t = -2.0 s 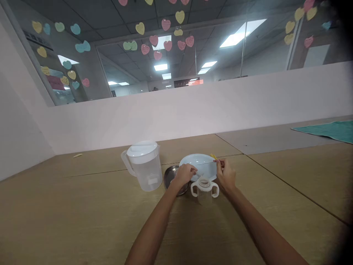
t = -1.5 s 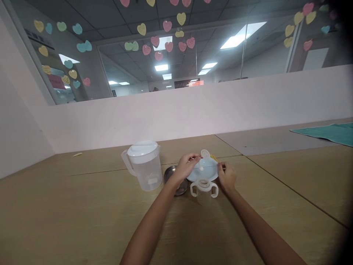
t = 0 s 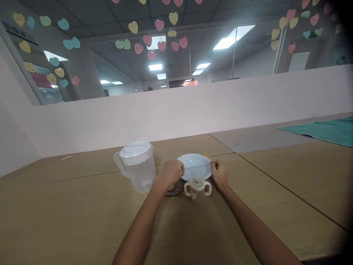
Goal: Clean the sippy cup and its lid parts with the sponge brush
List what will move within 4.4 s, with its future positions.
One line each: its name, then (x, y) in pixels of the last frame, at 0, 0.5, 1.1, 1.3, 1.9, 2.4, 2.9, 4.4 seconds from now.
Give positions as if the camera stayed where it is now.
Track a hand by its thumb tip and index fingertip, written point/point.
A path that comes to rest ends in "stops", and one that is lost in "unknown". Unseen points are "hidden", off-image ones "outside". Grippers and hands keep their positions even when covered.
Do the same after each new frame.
white screw-on lid ring: (172, 187) (170, 185) (201, 162) (201, 164) (205, 164) (204, 162) (204, 163) (196, 182)
translucent silicone nipple: hidden hidden hidden (199, 163) (203, 163) (200, 163) (202, 164) (196, 177)
left hand: (181, 173)/(183, 173) (169, 181)/(171, 178) (198, 161)/(197, 161) (196, 158)/(198, 162) (197, 156)/(199, 160) (201, 164)/(198, 164) (201, 165)/(200, 168) (198, 195)/(192, 176)
right hand: (213, 161)/(211, 164) (212, 162)/(210, 162) (201, 161)/(195, 157) (202, 166)/(195, 160) (208, 161)/(198, 160) (202, 167)/(199, 157) (205, 169)/(201, 158) (202, 178)/(195, 176)

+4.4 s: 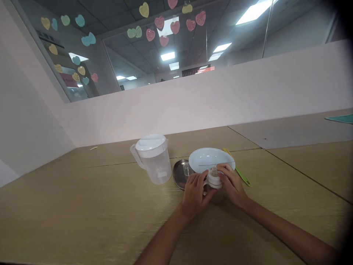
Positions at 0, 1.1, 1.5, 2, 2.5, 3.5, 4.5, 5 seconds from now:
left hand: (215, 190)/(209, 171) (212, 188)/(210, 173) (212, 187)/(211, 173) (212, 186)/(209, 173) (212, 189)/(205, 168) (211, 189)/(207, 170) (191, 172)/(187, 160) (187, 168)/(180, 160)
right hand: (220, 173)/(213, 171) (217, 178)/(218, 174) (225, 177)/(221, 172) (223, 181)/(220, 181) (223, 175)/(221, 169) (213, 180)/(208, 169) (210, 180)/(211, 171) (211, 182)/(216, 165)

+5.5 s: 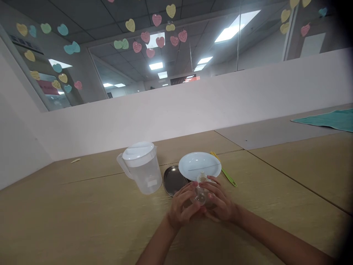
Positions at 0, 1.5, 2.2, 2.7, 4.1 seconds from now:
clear dome cap: (201, 196) (203, 178) (201, 177) (204, 179) (220, 164)
left hand: (200, 210)/(201, 209) (205, 204)/(200, 182) (204, 201)/(195, 176) (206, 203)/(194, 177) (210, 207)/(197, 176)
right hand: (204, 208)/(204, 202) (203, 185)/(205, 173) (202, 186)/(204, 172) (205, 185)/(207, 173) (219, 172)/(219, 159)

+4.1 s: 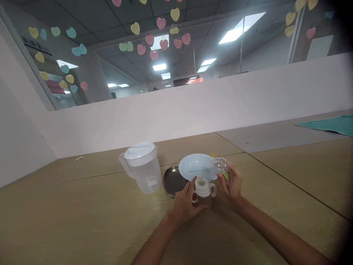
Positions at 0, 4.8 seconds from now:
clear dome cap: (220, 166) (195, 171)

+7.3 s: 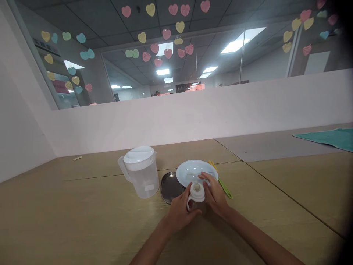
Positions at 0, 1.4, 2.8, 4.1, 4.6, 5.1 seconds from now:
white screw-on lid ring: (197, 192) (219, 164) (213, 175) hidden hidden (199, 182)
translucent silicone nipple: (197, 187) (221, 163) (211, 170) hidden hidden hidden
left hand: (200, 211)/(192, 184) (200, 212)/(193, 184) (201, 213)/(194, 185) (197, 210)/(193, 184) (163, 184)/(151, 175) (152, 174)/(125, 173)
right hand: (206, 184)/(201, 174) (219, 169)/(223, 160) (208, 175)/(211, 168) (216, 173)/(207, 167) (215, 175)/(207, 166) (205, 180)/(201, 181)

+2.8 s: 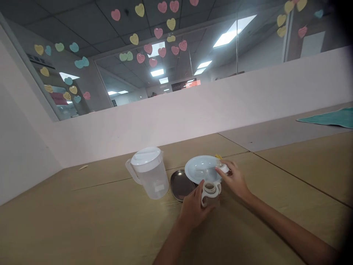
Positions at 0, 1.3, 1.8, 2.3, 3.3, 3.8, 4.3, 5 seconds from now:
translucent pitcher with white lid: (151, 173) (151, 173) (151, 173) (150, 172) (167, 169) (171, 174) (161, 173) (150, 172)
white screw-on lid ring: (223, 169) hidden hidden (209, 177) stops
left hand: (215, 208)/(204, 180) (211, 205)/(203, 180) (173, 183)/(160, 175) (161, 174)/(133, 176) (172, 181)/(166, 169) (171, 187)/(153, 179) unknown
right hand: (218, 169)/(219, 162) (225, 167)/(215, 161) (225, 169)/(215, 160) (215, 174)/(211, 176) (221, 169)/(220, 173) (221, 170)/(220, 173) (225, 168)/(222, 167) (235, 171)/(231, 160)

